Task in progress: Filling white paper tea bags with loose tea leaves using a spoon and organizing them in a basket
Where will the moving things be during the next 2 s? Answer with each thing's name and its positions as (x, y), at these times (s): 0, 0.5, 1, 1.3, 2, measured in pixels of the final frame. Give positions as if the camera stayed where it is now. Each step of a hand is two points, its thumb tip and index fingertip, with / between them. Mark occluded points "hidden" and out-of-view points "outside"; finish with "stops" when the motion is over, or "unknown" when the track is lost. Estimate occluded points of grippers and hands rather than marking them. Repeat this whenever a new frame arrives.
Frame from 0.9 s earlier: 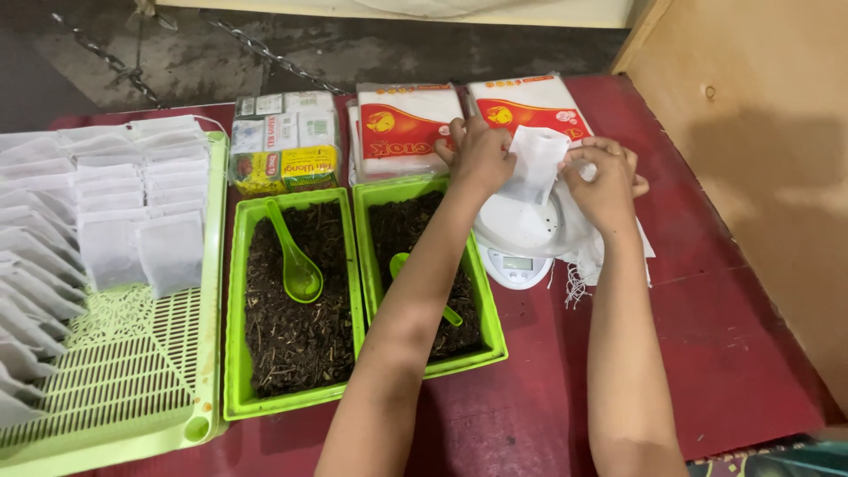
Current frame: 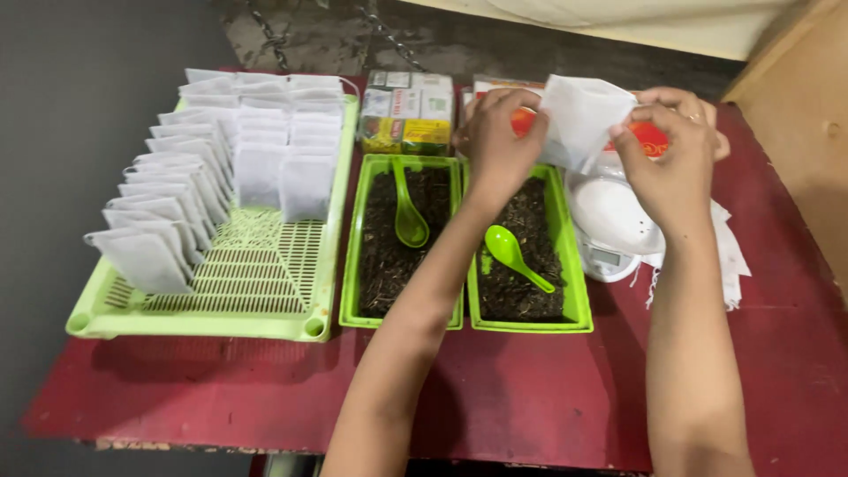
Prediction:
white filled tea bag: (582, 123) (362, 127) (185, 207) (135, 241) (123, 261)
left hand: (542, 115)/(544, 113) (326, 123)/(325, 118) (146, 214)/(139, 211) (91, 245)/(86, 242) (77, 266)/(79, 264)
right hand: (616, 128)/(623, 126) (396, 129)/(404, 124) (221, 206)/(230, 199) (174, 234)/(180, 227) (158, 246)/(166, 242)

